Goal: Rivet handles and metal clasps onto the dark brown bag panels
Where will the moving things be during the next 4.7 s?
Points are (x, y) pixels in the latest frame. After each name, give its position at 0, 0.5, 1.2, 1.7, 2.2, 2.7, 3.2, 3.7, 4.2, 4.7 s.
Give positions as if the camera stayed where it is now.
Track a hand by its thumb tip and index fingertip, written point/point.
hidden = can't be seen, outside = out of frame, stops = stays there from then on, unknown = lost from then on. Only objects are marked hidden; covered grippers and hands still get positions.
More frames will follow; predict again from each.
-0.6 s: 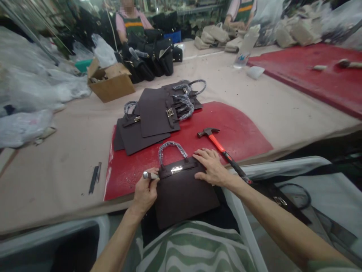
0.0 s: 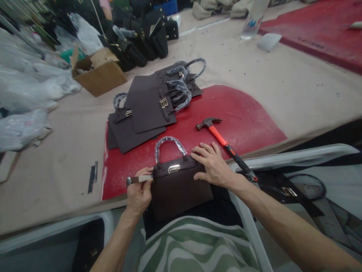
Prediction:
claw hammer with orange and black handle: (227, 148) (227, 148) (227, 148) (227, 148) (227, 148) (227, 148) (227, 148) (222, 150) (258, 137) (255, 174)
dark brown bag panel with handle and metal clasp: (180, 186) (180, 188) (183, 189) (181, 187) (183, 188) (183, 192) (186, 195) (184, 195) (181, 195) (181, 196)
metal punch with wide pronged tip: (139, 179) (170, 172) (178, 169) (180, 180) (182, 169) (182, 164) (185, 162) (186, 160) (190, 158) (192, 158)
left hand: (150, 178)/(152, 176) (181, 170)/(181, 167) (188, 167)/(189, 164) (190, 172)/(191, 168) (191, 167)/(193, 164) (190, 165)/(192, 162) (191, 165)/(193, 163) (190, 165)/(193, 164) stops
right hand: (194, 176)/(189, 156) (193, 176)/(191, 155) (193, 177)/(191, 154) (193, 175)/(191, 154) (193, 175)/(191, 154) (193, 175)/(191, 154) (223, 167)/(221, 159) (220, 153)/(220, 148) (240, 142)/(245, 157) (250, 176)/(261, 188)

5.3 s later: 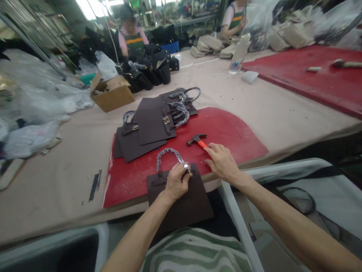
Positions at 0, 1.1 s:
dark brown bag panel with handle and metal clasp: (180, 200) (176, 190)
metal punch with wide pronged tip: (187, 167) (89, 183)
left hand: (189, 173)/(192, 171) (97, 182)/(101, 187)
right hand: (206, 162)/(203, 154) (178, 165)/(178, 158)

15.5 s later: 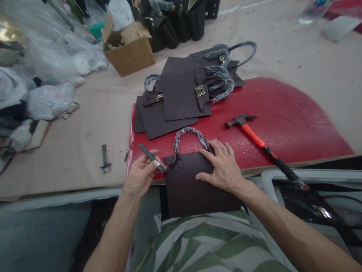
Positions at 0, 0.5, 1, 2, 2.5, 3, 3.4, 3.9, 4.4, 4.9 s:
claw hammer with orange and black handle: (264, 147) (264, 147) (264, 147) (262, 148) (281, 167) (306, 190) (259, 152) stops
plain dark brown bag panel with handle: (197, 184) (196, 186) (196, 186) (204, 188) (202, 190) (202, 187) (204, 189) (199, 188) (197, 185) (196, 188)
flat dark metal chisel punch: (152, 157) (176, 162) (182, 165) (187, 161) (190, 160) (190, 158) (189, 160) (186, 164) (185, 171) (184, 171)
left hand: (159, 162)/(156, 153) (182, 163)/(185, 159) (187, 164)/(188, 161) (189, 164)/(192, 161) (190, 164)/(193, 162) (191, 164)/(193, 162) (190, 164)/(193, 162) (189, 165)/(191, 162) (189, 168)/(192, 165) (188, 170)/(191, 167)
right hand: (195, 175)/(200, 150) (195, 175)/(200, 151) (196, 176)/(200, 151) (252, 148)/(257, 145) (266, 140)/(263, 151) (259, 172)/(261, 178) (250, 145)/(253, 157) (196, 172)/(195, 153) (195, 178)/(196, 153) (194, 181)/(195, 155)

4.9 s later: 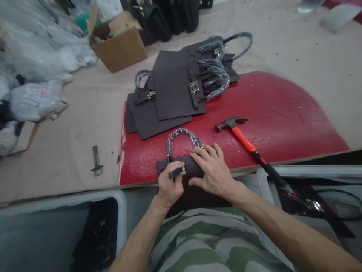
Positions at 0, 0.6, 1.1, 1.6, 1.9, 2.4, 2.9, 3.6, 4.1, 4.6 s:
claw hammer with orange and black handle: (253, 152) (253, 152) (253, 152) (258, 153) (263, 164) (267, 202) (258, 156) (247, 145) stops
plain dark brown bag panel with handle: (191, 188) (190, 189) (192, 191) (200, 191) (197, 192) (198, 193) (196, 192) (195, 191) (192, 187) (190, 187)
flat dark metal chisel punch: (176, 172) (178, 167) (183, 165) (189, 165) (189, 162) (189, 163) (190, 161) (167, 155) (105, 147) hidden
left hand: (181, 170)/(184, 167) (184, 167)/(187, 164) (187, 166)/(190, 163) (189, 167)/(193, 165) (189, 166)/(193, 164) (189, 166)/(193, 164) (189, 166)/(193, 164) (173, 159)/(173, 156) (112, 153)/(111, 152) (117, 154)/(117, 155)
right hand: (188, 181)/(190, 155) (189, 180)/(190, 154) (189, 180)/(190, 154) (245, 149)/(249, 142) (242, 153)/(249, 157) (248, 192)/(260, 202) (242, 152)/(250, 165) (192, 170)/(190, 153) (193, 173)/(190, 153) (191, 174)/(190, 153)

